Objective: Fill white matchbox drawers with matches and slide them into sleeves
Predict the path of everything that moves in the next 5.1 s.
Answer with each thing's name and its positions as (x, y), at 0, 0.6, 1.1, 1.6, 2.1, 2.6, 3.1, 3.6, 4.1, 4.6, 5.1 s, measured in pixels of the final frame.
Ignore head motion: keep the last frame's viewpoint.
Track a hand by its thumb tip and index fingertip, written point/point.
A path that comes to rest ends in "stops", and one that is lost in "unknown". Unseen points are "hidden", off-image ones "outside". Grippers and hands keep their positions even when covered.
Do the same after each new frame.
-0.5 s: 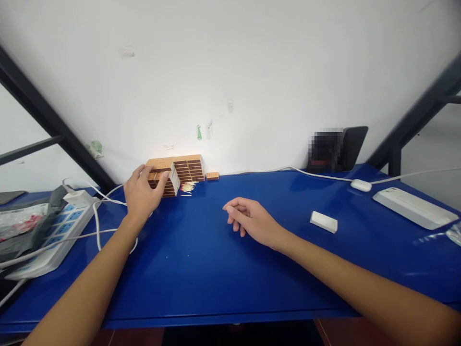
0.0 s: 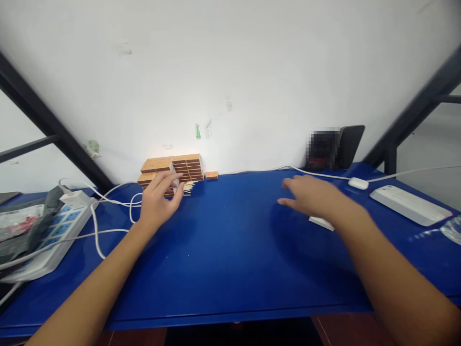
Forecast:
white matchbox drawer: (321, 223) (260, 210) (210, 219) (205, 224) (205, 225) (205, 226) (206, 226) (203, 229) (204, 229) (215, 230) (217, 218)
bunch of red-tipped matches: (188, 187) (188, 187) (188, 187) (185, 190) (182, 189) (203, 194) (208, 200) (207, 198) (209, 196) (229, 199) (229, 199)
left hand: (180, 182)/(181, 176) (217, 220)/(219, 209) (214, 226)/(215, 216) (216, 231)/(215, 223) (217, 231)/(213, 225) (217, 233)/(216, 225) (217, 236)/(214, 223) (212, 237)/(203, 229) (213, 238)/(203, 231) (222, 240)/(217, 229) (216, 227)/(216, 219)
right hand: (268, 201)/(271, 196) (253, 201)/(257, 204) (219, 198)/(220, 202) (179, 195)/(187, 185) (180, 194)/(184, 187) (197, 195)/(201, 195) (191, 185)/(194, 186) (202, 193)/(207, 192) (209, 199)/(210, 196) (238, 199)/(235, 196) (240, 203)/(243, 207)

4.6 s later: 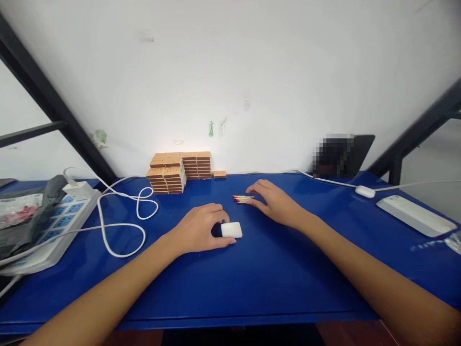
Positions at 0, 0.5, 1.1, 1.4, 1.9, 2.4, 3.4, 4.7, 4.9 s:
white matchbox drawer: (231, 230) (230, 219) (227, 215) (229, 217) (233, 221) (233, 226) (232, 221) stops
few red-tipped matches: hidden hidden (244, 207) (240, 209) (234, 224) (234, 232) hidden hidden hidden
left hand: (234, 241)/(228, 229) (228, 227)/(226, 218) (225, 223)/(224, 214) (226, 225)/(225, 215) (231, 228)/(230, 218) (234, 233)/(231, 223) (231, 228)/(228, 219) stops
right hand: (249, 200)/(246, 196) (250, 204)/(253, 208) (252, 205)/(253, 209) (248, 208)/(249, 212) (243, 221)/(244, 225) (241, 227)/(241, 230) (251, 209)/(254, 213) (254, 203)/(254, 206) (254, 204)/(255, 207)

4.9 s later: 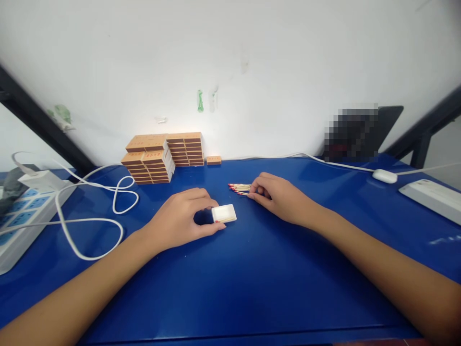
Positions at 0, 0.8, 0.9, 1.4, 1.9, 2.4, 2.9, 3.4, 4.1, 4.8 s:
white matchbox drawer: (224, 213) (223, 211) (223, 212) (225, 214) (225, 212) (224, 212) (224, 213) (219, 212) (214, 208) (218, 211)
red-tipped match: hidden hidden hidden hidden hidden (240, 191) (240, 201) (236, 219) (236, 215) hidden
left hand: (222, 224)/(220, 211) (222, 222)/(219, 209) (222, 221)/(219, 209) (224, 224)/(221, 213) (224, 223)/(220, 211) (224, 222)/(220, 211) (223, 223)/(220, 212) (218, 220)/(213, 214) (213, 216)/(207, 209) (216, 221)/(211, 213)
right hand: (251, 193)/(253, 196) (249, 195)/(251, 199) (245, 197)/(247, 201) (240, 203)/(239, 206) (248, 193)/(246, 194) (247, 192)/(240, 190) (245, 198)/(247, 203) (244, 200)/(244, 205) (241, 209)/(243, 215) (242, 199)/(243, 204)

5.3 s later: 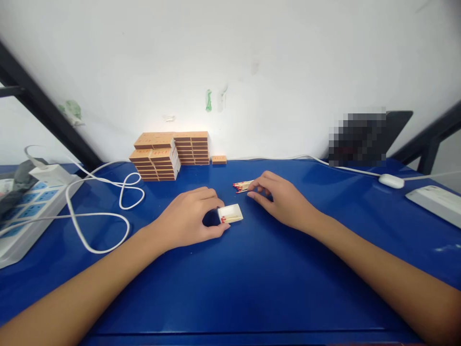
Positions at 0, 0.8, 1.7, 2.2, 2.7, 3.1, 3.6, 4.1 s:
red-tipped match: hidden hidden hidden (244, 192) (247, 194) (238, 200) hidden hidden
red-tipped match: hidden hidden hidden hidden (246, 191) (246, 191) (246, 191) (239, 202)

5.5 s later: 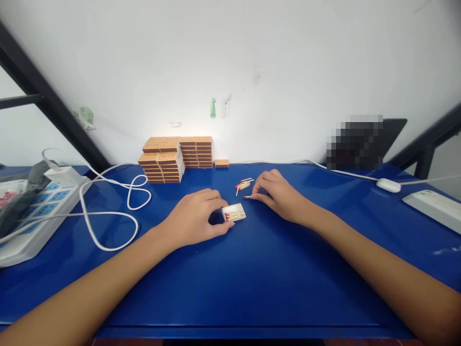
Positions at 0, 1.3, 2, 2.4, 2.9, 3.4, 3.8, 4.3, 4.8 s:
red-tipped match: hidden hidden hidden hidden (247, 195) (247, 196) (234, 213) hidden hidden
right hand: (251, 193)/(253, 196) (245, 194)/(248, 198) (252, 189)/(252, 191) (252, 190)/(252, 192) (251, 191)/(255, 196) (252, 193)/(255, 199) (239, 207)/(239, 213) (248, 192)/(247, 194) (249, 193)/(251, 197)

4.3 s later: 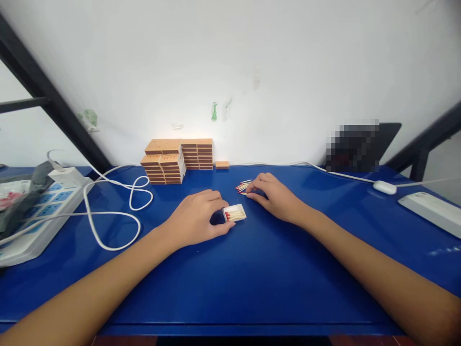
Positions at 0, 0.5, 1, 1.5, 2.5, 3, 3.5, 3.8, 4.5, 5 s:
red-tipped match: (244, 193) (244, 196) (234, 212) hidden hidden hidden hidden hidden hidden hidden
red-tipped match: hidden hidden hidden hidden hidden (241, 192) (242, 193) (242, 193) (243, 196) (231, 210)
right hand: (248, 193)/(247, 195) (249, 193)/(251, 198) (240, 206)/(240, 213) (239, 205)/(239, 215) (240, 203)/(240, 210) (246, 191)/(242, 193) (246, 192)/(247, 197) (245, 192)/(242, 195) (244, 193)/(246, 197) (234, 206)/(237, 212)

